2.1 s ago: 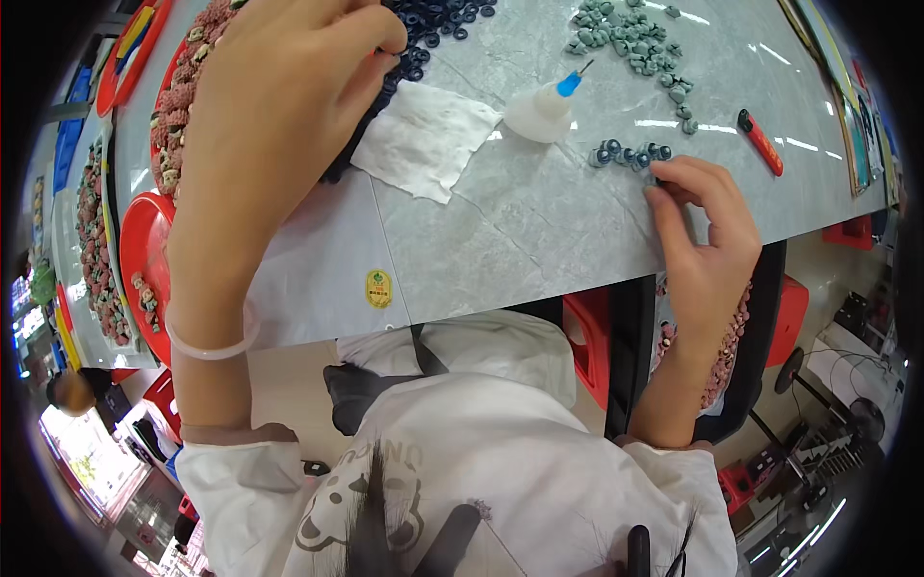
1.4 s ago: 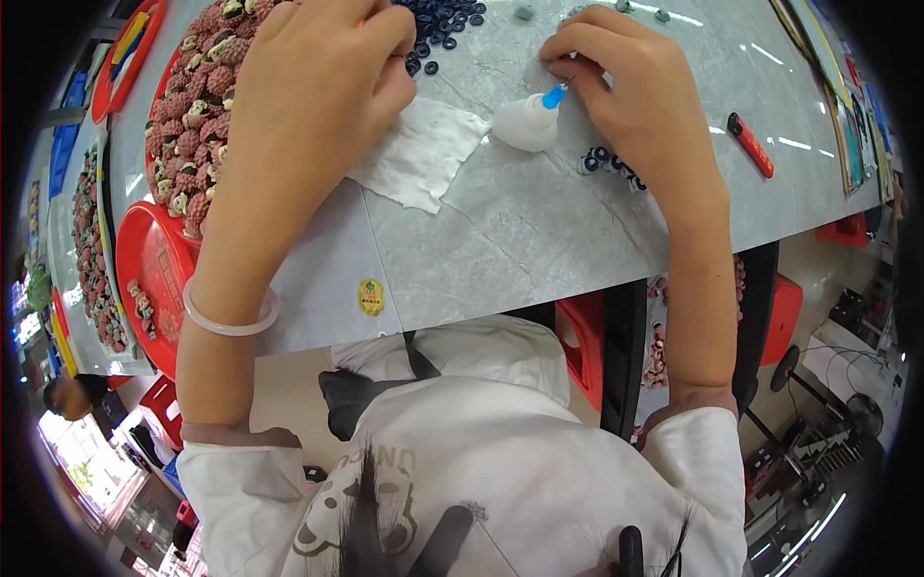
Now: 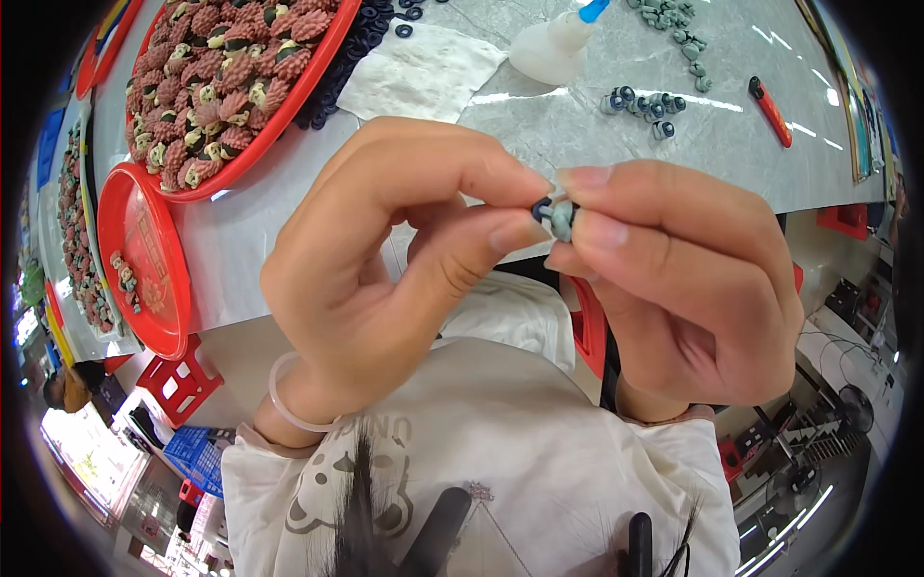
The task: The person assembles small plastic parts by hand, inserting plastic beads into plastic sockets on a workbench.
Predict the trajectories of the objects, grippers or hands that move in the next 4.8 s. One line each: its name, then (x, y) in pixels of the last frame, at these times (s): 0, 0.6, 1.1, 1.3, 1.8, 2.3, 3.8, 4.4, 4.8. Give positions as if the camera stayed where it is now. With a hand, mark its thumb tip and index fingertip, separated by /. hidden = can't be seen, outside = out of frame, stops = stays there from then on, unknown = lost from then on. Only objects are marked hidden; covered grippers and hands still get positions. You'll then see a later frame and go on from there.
teal plastic bead: (563, 219) (580, 232) (583, 237) (696, 170) (674, 127) (674, 127) (674, 127) (674, 127) hidden
navy plastic ring socket: (541, 211) (556, 240) (571, 246) (698, 171) (681, 125) (681, 125) (681, 125) (681, 125) hidden
teal plastic bead: (703, 84) (703, 84) (703, 84) (703, 84) (703, 84) (741, 115) (611, 240) (698, 136) (681, 130)
navy plastic ring socket: hidden hidden hidden hidden hidden (480, 162) (605, 245) (701, 133) (688, 128)
left hand: (523, 230)/(488, 176) (553, 269)/(512, 189) (561, 264)/(543, 207) (385, 94)/(390, 51) (396, 29)/(394, 16) (458, 139)/(458, 150) (574, 253)/(575, 210) outside outside
right hand: (579, 238)/(621, 230) (578, 261)/(614, 221) (605, 256)/(611, 218) (706, 200)/(713, 153) (709, 134)/(715, 111) (754, 131)/(755, 99) (595, 301)/(634, 250) (703, 147)/(709, 125) (733, 106)/(737, 79)

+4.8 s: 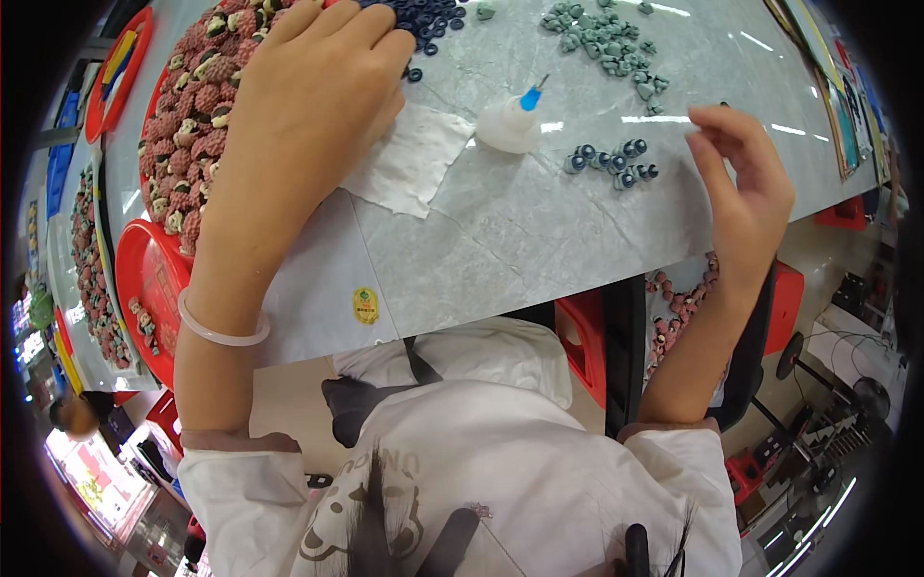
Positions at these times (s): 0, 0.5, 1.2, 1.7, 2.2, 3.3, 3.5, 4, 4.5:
teal plastic bead: hidden (669, 177) (539, 268) (535, 273) (543, 284) (687, 169) (659, 166) hidden hidden
navy plastic ring socket: hidden (460, 251) (518, 275) (519, 278) hidden (691, 166) (662, 163) hidden hidden
teal plastic bead: hidden hidden hidden hidden hidden hidden hidden (626, 83) (546, 277)
navy plastic ring socket: hidden hidden hidden hidden hidden hidden hidden (426, 141) (539, 266)
left hand: (401, 67)/(408, 56) (419, 246)/(429, 218) (489, 288)/(482, 254) (477, 289)/(485, 252) (474, 288)/(472, 287) (391, 84)/(391, 69) (423, 75)/(423, 60) (393, 166)/(391, 144) (480, 290)/(481, 262)
right hand: (697, 141)/(699, 113) (678, 178)/(677, 135) (558, 281)/(571, 255) (543, 294)/(571, 265) (559, 317)/(569, 273) (690, 192)/(695, 155) (675, 173)/(670, 152) (640, 98)/(638, 75) (562, 298)/(575, 248)

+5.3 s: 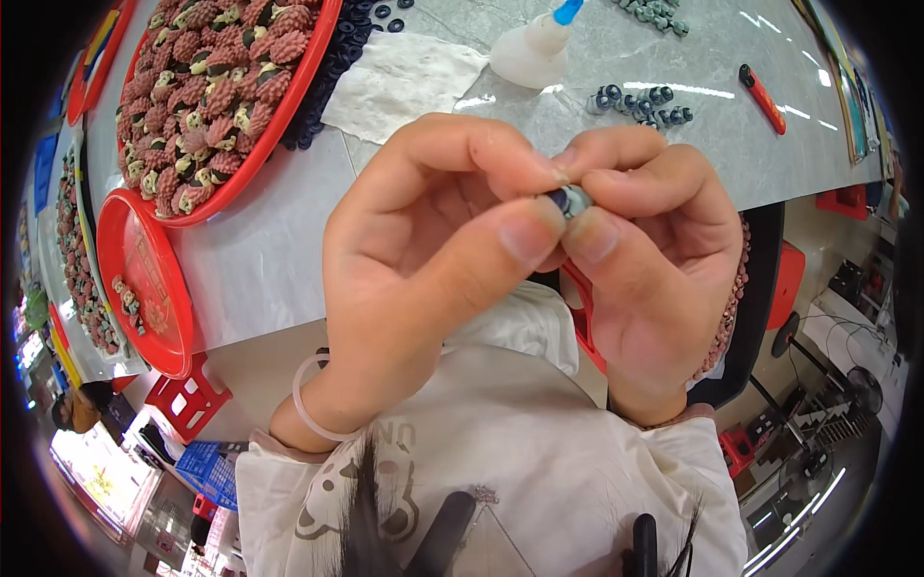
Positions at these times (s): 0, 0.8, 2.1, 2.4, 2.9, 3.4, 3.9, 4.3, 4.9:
teal plastic bead: (575, 201) (580, 228) (667, 125) hidden hidden hidden hidden hidden hidden
navy plastic ring socket: (557, 201) (562, 238) (673, 124) hidden hidden hidden hidden hidden hidden
teal plastic bead: hidden hidden (673, 24) (699, 182) (581, 257) (559, 275) (664, 170) (692, 123) (694, 125)
navy plastic ring socket: hidden hidden (425, 137) (520, 218) (559, 285) (618, 226) (665, 175) (695, 120) (701, 126)
left hand: (526, 229)/(536, 177) (561, 283)/(543, 193) (409, 113)/(399, 114) (514, 218)/(466, 182) (565, 293)/(518, 241) (563, 310)/(518, 250) (489, 192)/(501, 143) outside (393, 99)/(380, 90)
right hand: (592, 231)/(608, 191) (595, 247)/(609, 201) (696, 43)/(694, 22) (706, 216)/(709, 160) (587, 310)/(616, 220) (581, 291)/(563, 221) (679, 201)/(678, 151) (700, 143)/(706, 122) (668, 45)/(662, 23)

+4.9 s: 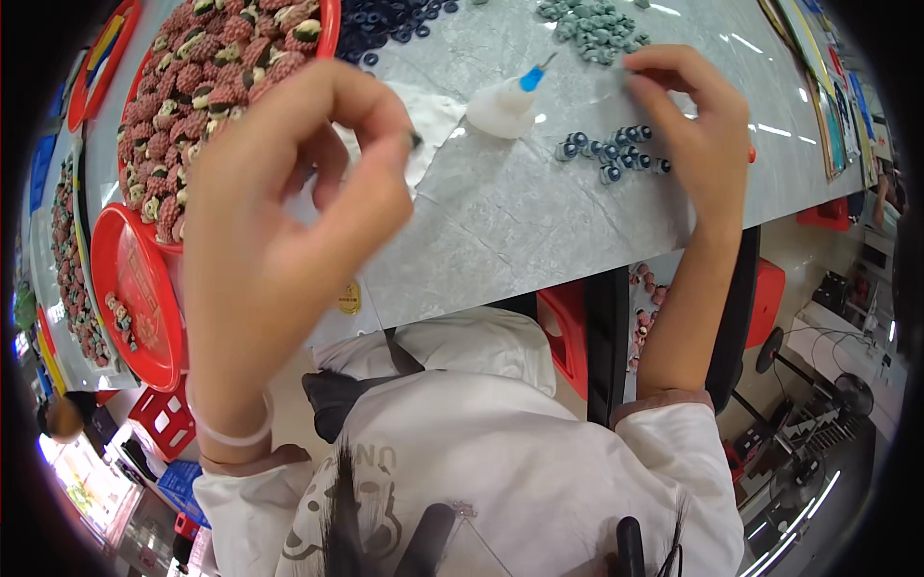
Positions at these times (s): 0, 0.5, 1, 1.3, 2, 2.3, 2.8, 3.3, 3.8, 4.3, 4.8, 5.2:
teal plastic bead: (630, 68) (521, 272) (503, 269) (508, 305) (570, 252) (680, 164) hidden hidden hidden hidden hidden hidden
navy plastic ring socket: (414, 140) (502, 254) (496, 265) (494, 301) (565, 259) (684, 163) hidden hidden hidden hidden hidden hidden
teal plastic bead: hidden hidden hidden hidden hidden hidden hidden hidden (702, 177) (515, 279) (537, 271) (521, 280)
navy plastic ring socket: hidden hidden hidden hidden hidden hidden hidden hidden hidden (487, 269) (507, 276) (505, 266)
left hand: (375, 157)/(364, 146) (471, 269)/(468, 236) (468, 285)/(462, 249) (488, 344)/(458, 280) (493, 285)/(480, 222) (302, 96)/outside (414, 32)/(416, 23) (419, 29)/(421, 14) (422, 44)/(415, 37) (479, 299)/(446, 238) (477, 306)/(474, 248) (506, 289)/(485, 238)
right hand: (639, 84)/(634, 61) (544, 291)/(544, 243) (536, 272)/(543, 260) (538, 307)/(561, 285) (606, 270)/(593, 224) (690, 179)/(695, 155) (690, 109)/(690, 86) (616, 65)/(611, 45) (707, 189)/(698, 146) (531, 313)/(545, 244) (530, 294)/(586, 264) (528, 279)/(550, 304)

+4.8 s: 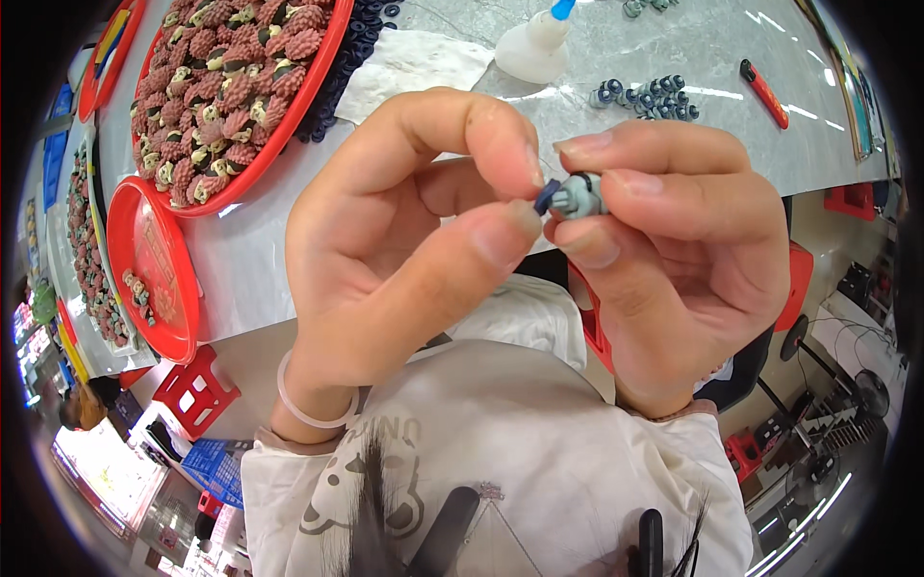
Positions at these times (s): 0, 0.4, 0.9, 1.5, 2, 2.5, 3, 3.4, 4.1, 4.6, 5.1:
teal plastic bead: (579, 196) (562, 203) (564, 213) (558, 191) (589, 209) (637, 196) (681, 125) (677, 122) hidden hidden hidden
navy plastic ring socket: (547, 198) (544, 189) (542, 207) (538, 194) (578, 222) (631, 200) (682, 122) (681, 121) hidden hidden hidden
teal plastic bead: hidden hidden hidden hidden hidden hidden (631, 9) (631, 9) (592, 178) (568, 177) (569, 219)
navy plastic ring socket: hidden hidden hidden hidden hidden hidden hidden hidden (567, 183) (544, 185) (550, 238)
left hand: (517, 214)/(509, 169) (549, 198)/(521, 164) (533, 212)/(536, 167) (517, 179)/(515, 148) (557, 231)/(530, 182) (552, 231)/(510, 154) outside outside (535, 170)/(539, 150) (500, 180)/(519, 154) (536, 244)/(506, 181)
right hand: (571, 226)/(634, 181) (569, 207)/(600, 216) (574, 221)/(592, 227) (561, 208)/(597, 180) (589, 257)/(614, 193) (653, 224)/(666, 167) (704, 141)/(710, 113) (658, 18)/outside (587, 217)/(636, 150) (573, 192)/(588, 191) (550, 274)/(613, 211)

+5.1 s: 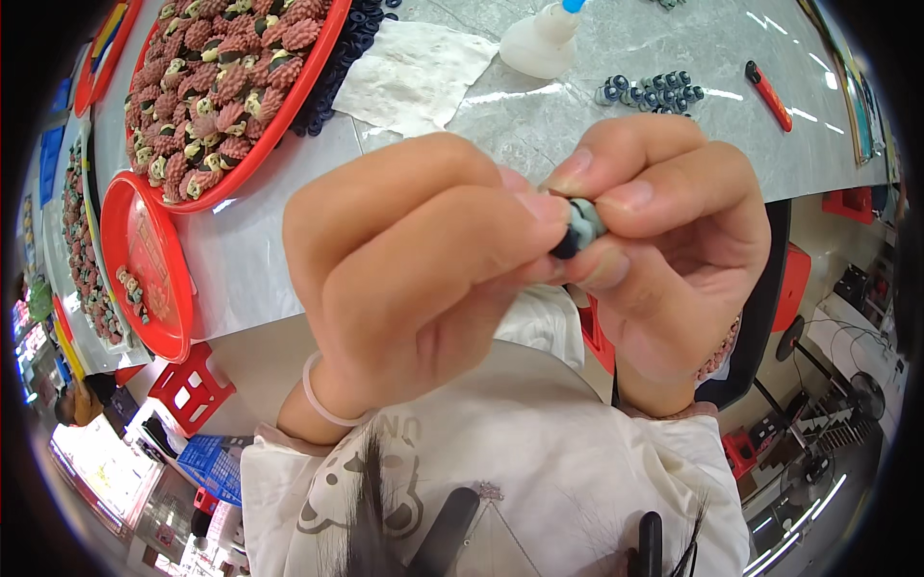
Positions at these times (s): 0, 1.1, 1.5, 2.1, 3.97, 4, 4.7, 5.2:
teal plastic bead: (582, 222) (737, 109) hidden hidden hidden hidden hidden hidden
teal plastic bead: hidden hidden hidden (717, 64) (650, 227) (644, 228) (602, 224) (570, 223)
navy plastic ring socket: hidden hidden hidden (540, 187) (623, 225) (618, 227) (539, 224) (544, 228)
left hand: (549, 248)/(520, 181) outside outside (504, 193)/(488, 130) (604, 227)/(589, 203) (601, 228)/(587, 202) (525, 250)/(544, 189) (486, 220)/(498, 190)
right hand: (562, 279)/(630, 215) (743, 123)/(754, 104) (718, 33)/(724, 18) (733, 88)/(723, 50) (634, 259)/(704, 220) (632, 262)/(703, 224) (590, 249)/(661, 231) (583, 244)/(632, 209)

